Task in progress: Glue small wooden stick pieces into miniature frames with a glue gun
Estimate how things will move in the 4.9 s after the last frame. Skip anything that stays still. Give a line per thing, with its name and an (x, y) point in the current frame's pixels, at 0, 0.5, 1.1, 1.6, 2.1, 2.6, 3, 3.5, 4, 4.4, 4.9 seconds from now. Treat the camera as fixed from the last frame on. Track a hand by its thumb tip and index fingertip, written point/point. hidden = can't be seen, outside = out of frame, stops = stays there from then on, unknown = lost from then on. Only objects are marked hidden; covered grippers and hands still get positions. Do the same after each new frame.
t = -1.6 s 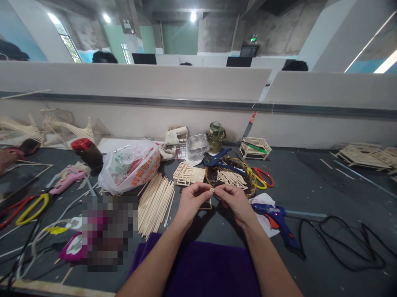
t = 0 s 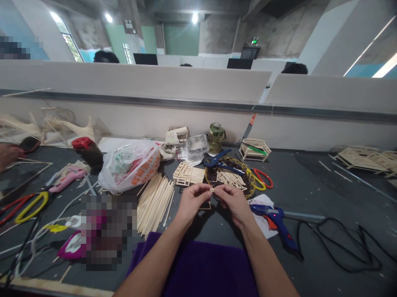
left hand: (214, 193)/(213, 189) (214, 192)/(212, 189) (213, 192)/(211, 187) (209, 190)/(209, 187) (207, 188)/(207, 184) (206, 186)/(207, 184) (206, 187)/(207, 185) (210, 189)/(209, 186) stops

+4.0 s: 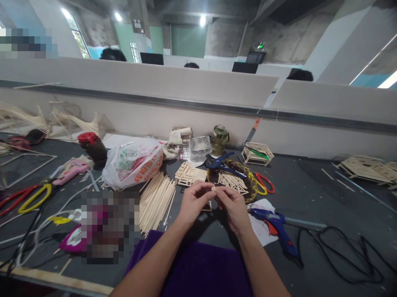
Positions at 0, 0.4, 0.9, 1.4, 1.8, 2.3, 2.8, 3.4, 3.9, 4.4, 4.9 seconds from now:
left hand: (215, 193)/(215, 187) (215, 193)/(216, 187) (215, 193)/(216, 188) (211, 189)/(212, 185) (211, 190)/(211, 185) (213, 192)/(216, 191) (213, 192)/(215, 195) (213, 192)/(216, 196) (215, 193)/(216, 188) (219, 197)/(220, 193) (219, 199)/(220, 195)
right hand: (217, 191)/(213, 190) (218, 190)/(213, 191) (217, 191)/(213, 193) (216, 192)/(214, 193) (219, 192)/(215, 191) (217, 194)/(213, 190) (217, 196)/(212, 191) (217, 196)/(212, 191) (275, 212)/(274, 209) (255, 219)/(249, 213) (223, 196)/(215, 200)

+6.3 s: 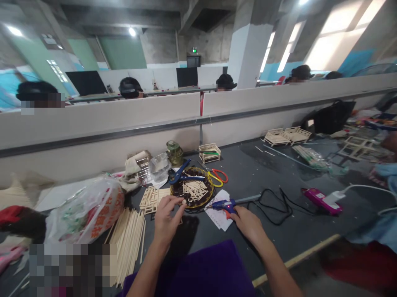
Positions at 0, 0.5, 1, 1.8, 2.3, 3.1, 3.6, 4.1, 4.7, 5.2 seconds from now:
small wooden stick piece: (184, 202) (183, 202) (182, 205) (178, 207) (174, 211) (168, 217) stops
blue glue gun: (228, 206) (235, 200) (225, 203) (215, 207) (214, 209) (213, 215) (212, 215) (213, 212) (215, 212) (211, 213)
left hand: (184, 205)/(184, 200) (183, 206)/(183, 201) (183, 207)/(183, 204) (173, 207)/(179, 207) (173, 214)/(175, 211) (168, 224)/(169, 214) stops
right hand: (232, 211)/(231, 214) (234, 210)/(233, 205) (220, 216)/(219, 204) (211, 224)/(210, 213) (209, 227)/(208, 217) (209, 237)/(208, 227) (209, 237)/(209, 225) (210, 235)/(210, 223) (210, 234)/(211, 225) (205, 232)/(207, 226)

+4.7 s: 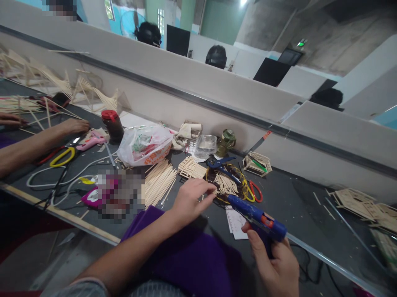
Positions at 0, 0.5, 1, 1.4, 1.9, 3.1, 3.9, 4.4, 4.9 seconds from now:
small wooden stick piece: (216, 191) (216, 189) (221, 167) (209, 161) (204, 162) stops
blue glue gun: (261, 220) (258, 218) (247, 186) (240, 167) (232, 167) stops
left hand: (215, 196)/(217, 191) (215, 194)/(216, 188) (219, 166)/(219, 163) (207, 161)/(208, 159) (204, 162)/(204, 161) stops

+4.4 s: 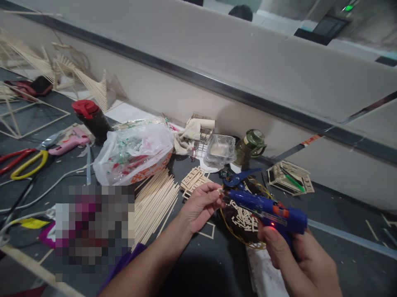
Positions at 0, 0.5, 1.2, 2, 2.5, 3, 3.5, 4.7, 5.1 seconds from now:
right hand: (267, 231)/(262, 223) (269, 232)/(265, 225) (269, 232)/(265, 221) (271, 235)/(265, 226) (270, 235)/(265, 226) (271, 235)/(266, 227) (271, 235)/(266, 226) (272, 237)/(267, 228) (273, 238)/(267, 228)

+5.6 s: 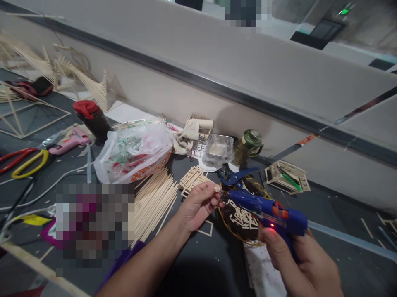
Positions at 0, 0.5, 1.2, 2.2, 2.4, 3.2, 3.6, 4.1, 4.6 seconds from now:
small wooden stick piece: (218, 189) (220, 190) (250, 187) (251, 191) stops
blue glue gun: (272, 214) (278, 214) (358, 245) (312, 226) (307, 223) (304, 222) (306, 222) (306, 223) (311, 225)
left hand: (216, 186)/(218, 190) (217, 189)/(220, 189) (254, 195)/(249, 182) (243, 193)/(247, 163) (241, 194)/(247, 162) (240, 194)/(253, 164) (241, 195)/(253, 164) (240, 193)/(249, 162) (242, 195)/(248, 162)
right hand: (267, 233)/(262, 225) (275, 234)/(268, 225) (364, 273)/(320, 248) (309, 248)/(291, 235) (305, 246)/(291, 233) (303, 243)/(291, 231) (304, 244)/(292, 232) (301, 243)/(289, 228) (308, 247)/(295, 238)

